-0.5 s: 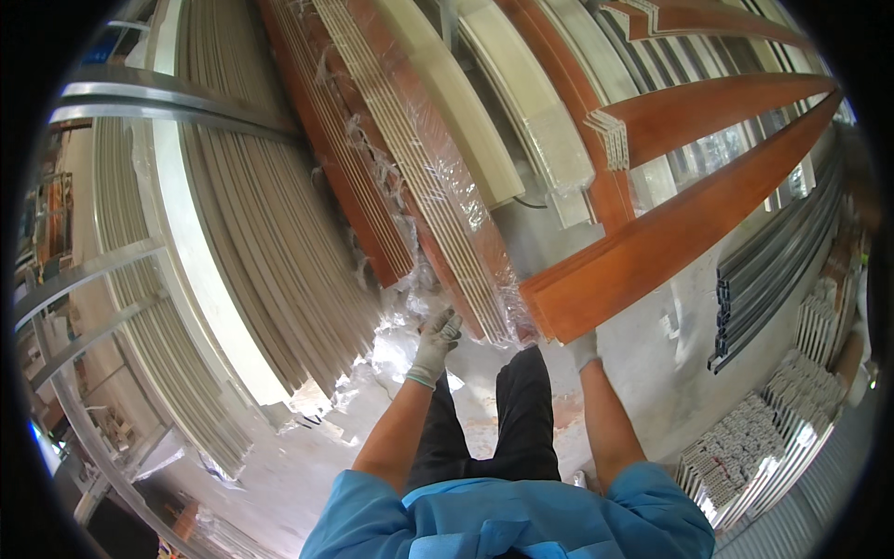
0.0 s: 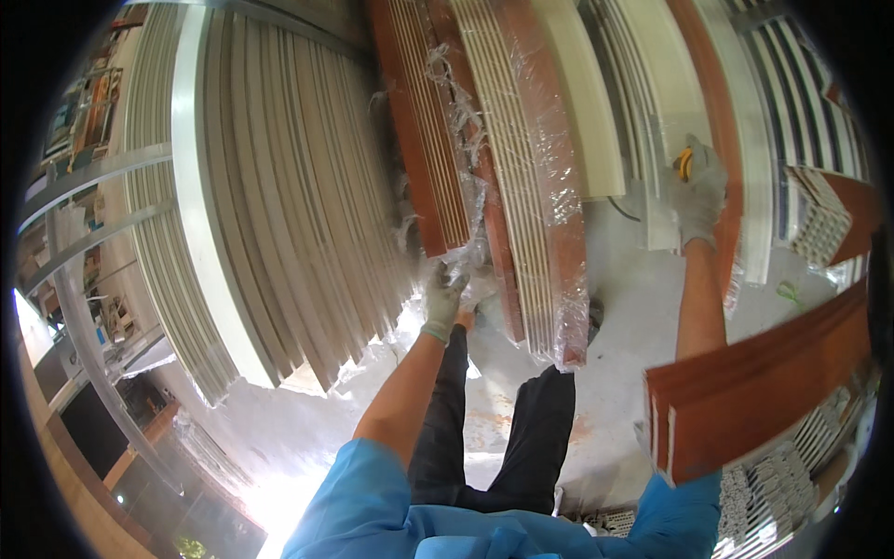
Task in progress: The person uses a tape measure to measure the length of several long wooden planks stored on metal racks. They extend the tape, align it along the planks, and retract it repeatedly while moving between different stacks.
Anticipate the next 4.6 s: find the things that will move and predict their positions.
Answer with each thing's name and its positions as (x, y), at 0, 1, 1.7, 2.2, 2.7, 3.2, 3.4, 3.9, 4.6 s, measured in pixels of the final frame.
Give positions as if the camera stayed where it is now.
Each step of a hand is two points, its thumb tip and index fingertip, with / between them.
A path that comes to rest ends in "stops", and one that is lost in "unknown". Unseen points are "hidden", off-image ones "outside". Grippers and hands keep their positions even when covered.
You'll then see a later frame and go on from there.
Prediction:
long reddish-brown wooden plank: (405, 126) (390, 83) (360, 42) (357, 44) outside (386, 52) (447, 57) (523, 28) (568, 50)
left hand: (465, 274)/(447, 261) (453, 241)/(428, 218) (429, 268)/(413, 245) (433, 282)/(413, 246) (395, 175)/(422, 174) (477, 163)/(489, 160) (503, 148)/(511, 138) (567, 86)/(552, 86) (614, 118)/(587, 105)
right hand: (671, 169)/(692, 135) (677, 166)/(716, 136) (673, 176)/(718, 150) (651, 169)/(693, 158) (424, 236)/(459, 177) (522, 500)/(546, 489) (523, 471)/(540, 467) (544, 429)/(589, 409) (593, 357)/(617, 340)

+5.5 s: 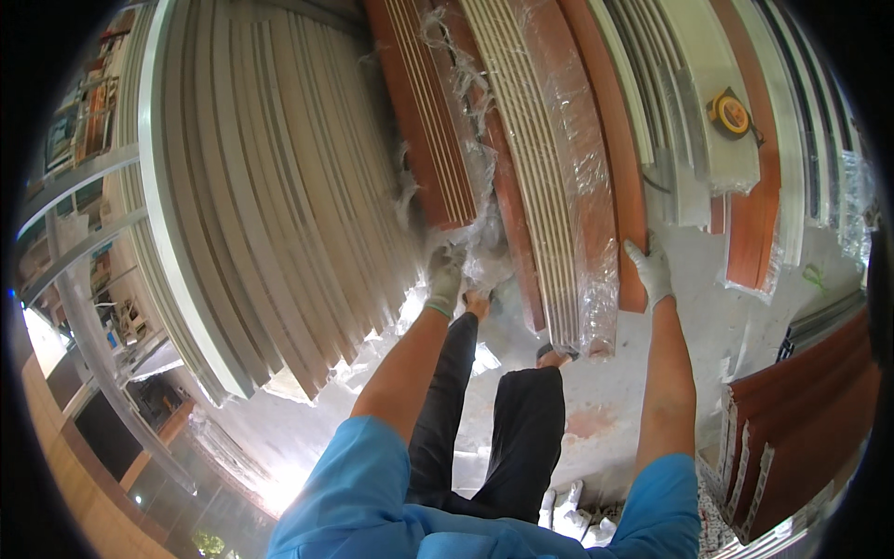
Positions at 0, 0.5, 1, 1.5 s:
left hand: (461, 251)/(444, 245) (455, 203)/(431, 187) (455, 205)/(446, 194) (453, 208)/(441, 198)
right hand: (627, 240)/(645, 227) (554, 251)/(563, 242) (456, 238)/(468, 227) (455, 227)/(455, 231)

